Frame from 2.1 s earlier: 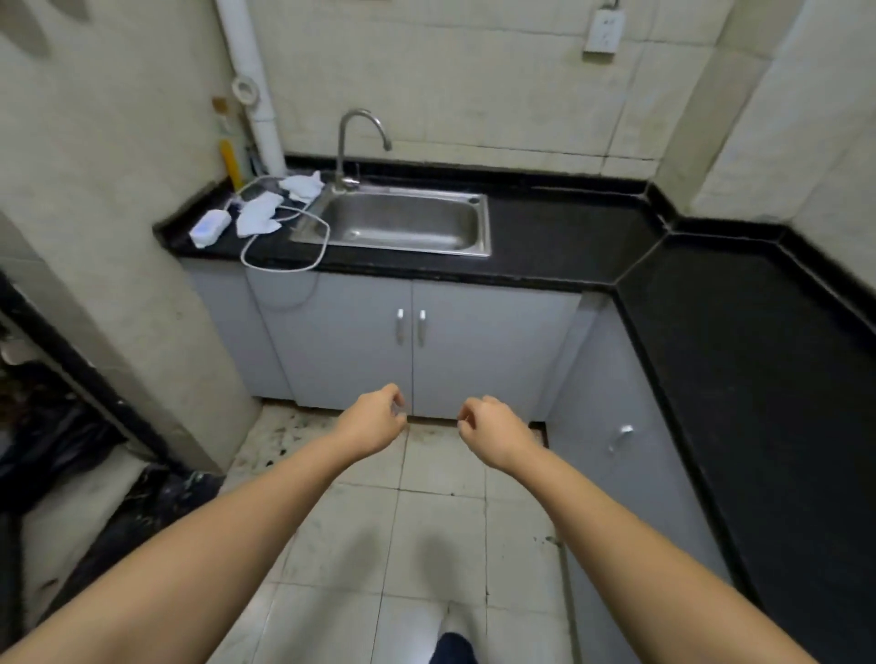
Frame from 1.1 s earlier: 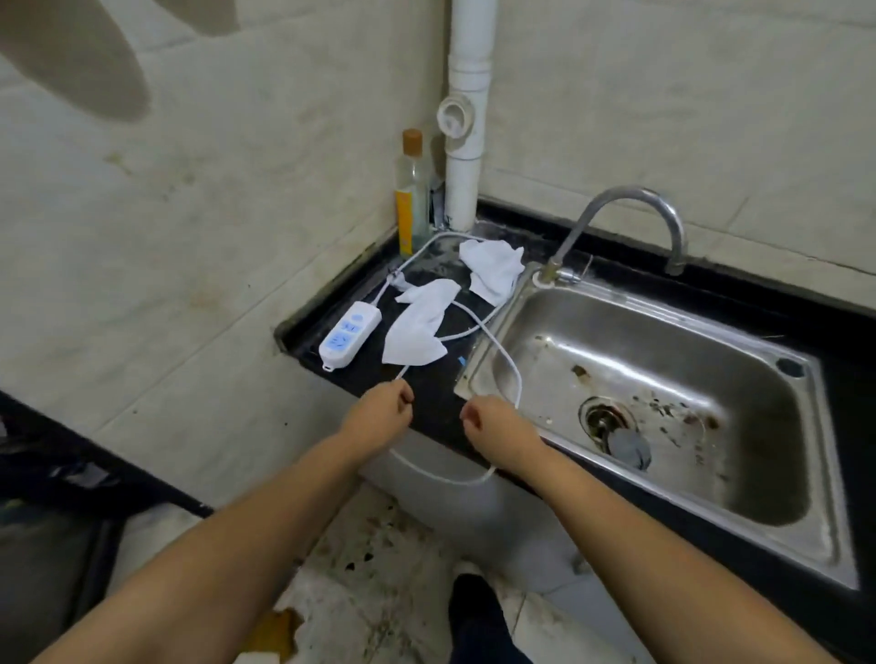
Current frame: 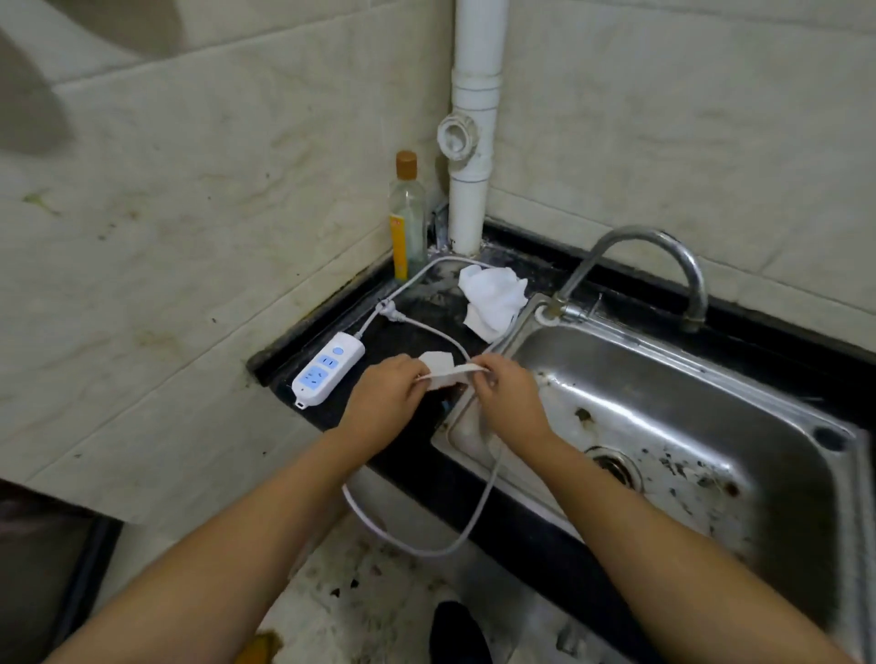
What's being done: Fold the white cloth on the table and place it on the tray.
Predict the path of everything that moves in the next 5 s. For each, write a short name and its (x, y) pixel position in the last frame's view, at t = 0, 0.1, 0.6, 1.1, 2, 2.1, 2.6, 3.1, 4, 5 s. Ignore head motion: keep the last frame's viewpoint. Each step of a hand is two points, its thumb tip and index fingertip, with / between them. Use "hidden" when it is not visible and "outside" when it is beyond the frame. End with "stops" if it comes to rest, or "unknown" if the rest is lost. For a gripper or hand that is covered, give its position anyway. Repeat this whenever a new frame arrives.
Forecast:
white cloth: (445, 370) (474, 383) outside outside outside outside outside outside outside outside
left hand: (426, 377)/(425, 382) (432, 385)/(430, 391) (795, 466)/(760, 481) outside outside outside outside outside outside outside
right hand: (474, 368)/(466, 368) (520, 370)/(505, 368) outside outside outside outside outside outside outside outside

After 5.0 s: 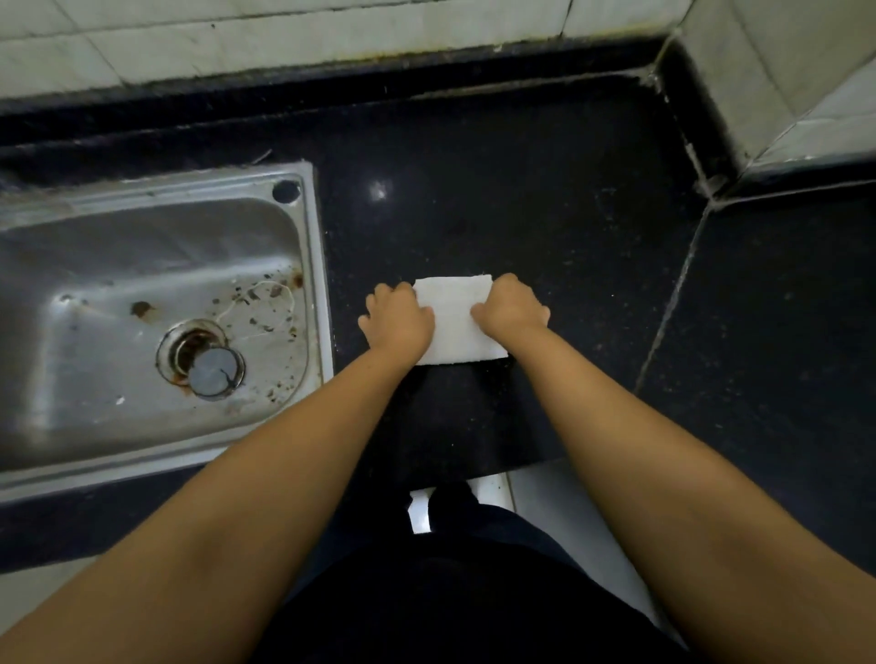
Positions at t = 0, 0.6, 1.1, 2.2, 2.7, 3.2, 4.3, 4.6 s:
white cloth: (457, 320) (606, 552) outside hidden hidden hidden hidden hidden
left hand: (422, 301)/(411, 297) (596, 488)/(598, 495) outside unknown
right hand: (483, 305)/(497, 296) (655, 595)/(657, 586) outside unknown

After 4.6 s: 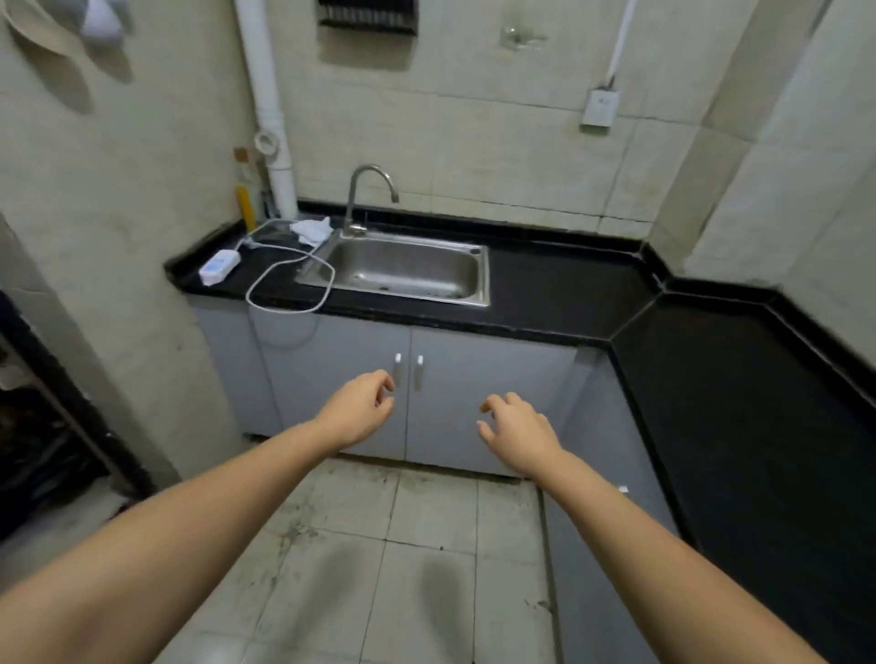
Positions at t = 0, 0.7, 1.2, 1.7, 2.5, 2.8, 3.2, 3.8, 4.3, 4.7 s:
white cloth: (312, 230) (312, 230) (312, 230) (311, 226) (355, 220) (430, 238) (558, 248) (589, 292) (583, 307) (575, 305)
left hand: (389, 396)/(390, 390) (284, 279)/(287, 278) (292, 235)/(295, 237) (301, 249)/(304, 247) (352, 180)/(348, 188) (449, 208)/(437, 215) (531, 230)/(527, 236) (555, 298)/(557, 297) (556, 286)/(554, 288) (551, 299)/(534, 294)
right hand: (478, 417)/(483, 406) (337, 276)/(342, 278) (318, 241)/(321, 248) (312, 243)/(314, 246) (376, 210)/(372, 210) (446, 208)/(448, 214) (598, 213)/(591, 217) (630, 310)/(624, 311) (622, 306)/(621, 310) (558, 286)/(558, 282)

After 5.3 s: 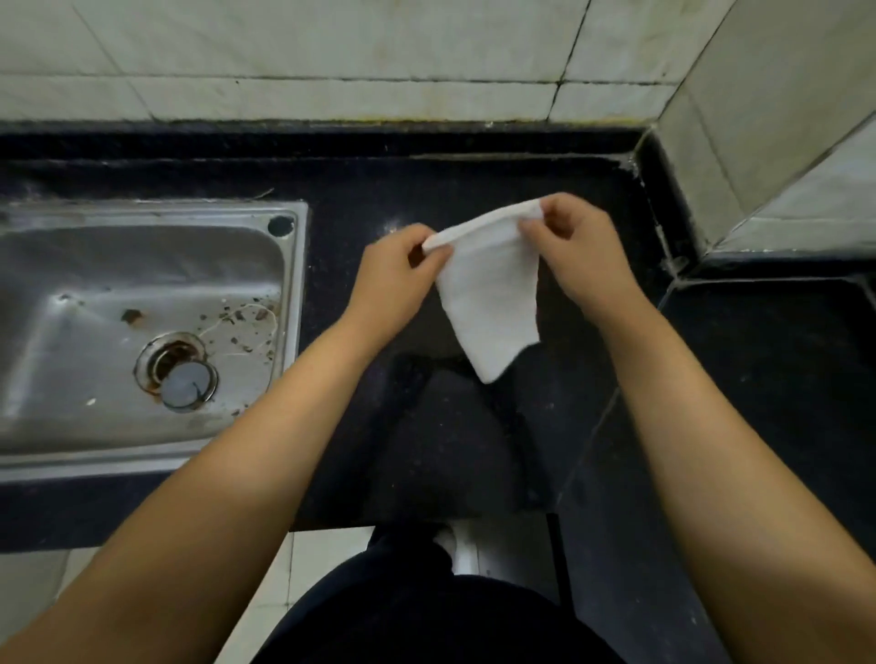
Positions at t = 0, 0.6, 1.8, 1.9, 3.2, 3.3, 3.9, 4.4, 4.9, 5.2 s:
white cloth: (490, 288) (460, 386) (494, 380) (518, 404) hidden hidden hidden hidden hidden hidden
left hand: (446, 246)/(443, 259) (429, 418)/(426, 430) (456, 363)/(456, 339) (479, 380)/(475, 345) unknown
right hand: (523, 218)/(515, 217) (500, 417)/(495, 419) (522, 381)/(520, 373) (545, 407)/(546, 403) unknown

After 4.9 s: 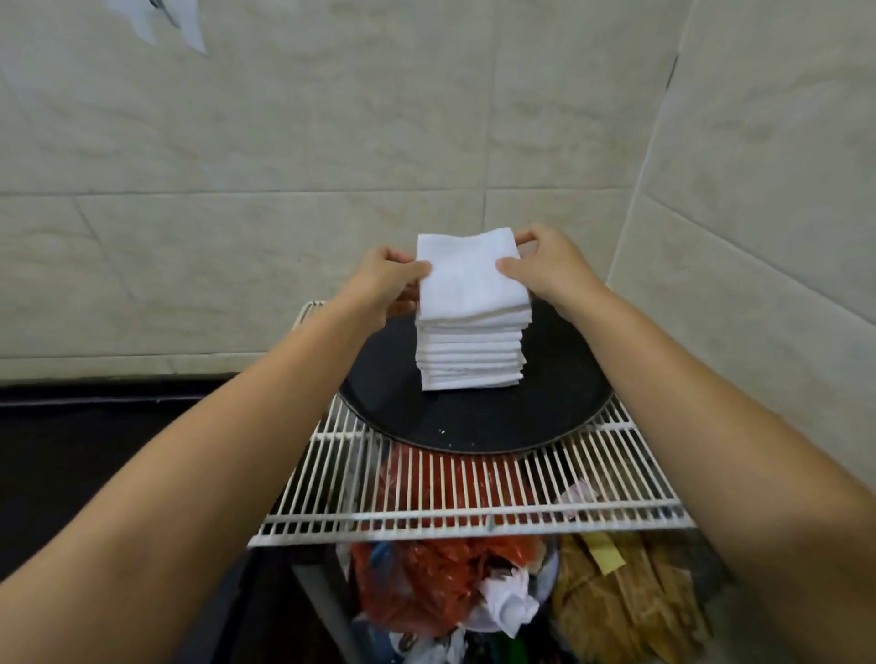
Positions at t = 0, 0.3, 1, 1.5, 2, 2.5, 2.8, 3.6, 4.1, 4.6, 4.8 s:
left hand: (430, 265)/(412, 265) (388, 281)/(392, 309) (407, 290)/(459, 313) (411, 280)/(449, 305) (474, 273)/(471, 297) (481, 285)/(473, 313) (477, 286)/(461, 314) (436, 257)/(471, 292) (428, 246)/(469, 275) (443, 260)/(458, 281) (395, 280)/(434, 308)
right hand: (497, 259)/(505, 245) (543, 265)/(538, 282) (524, 285)/(482, 309) (561, 293)/(548, 310) (528, 353)/(558, 377) (520, 330)/(554, 363) (526, 318)/(559, 348) (541, 278)/(548, 282) (490, 248)/(480, 269) (483, 257)/(471, 270) (524, 267)/(495, 291)

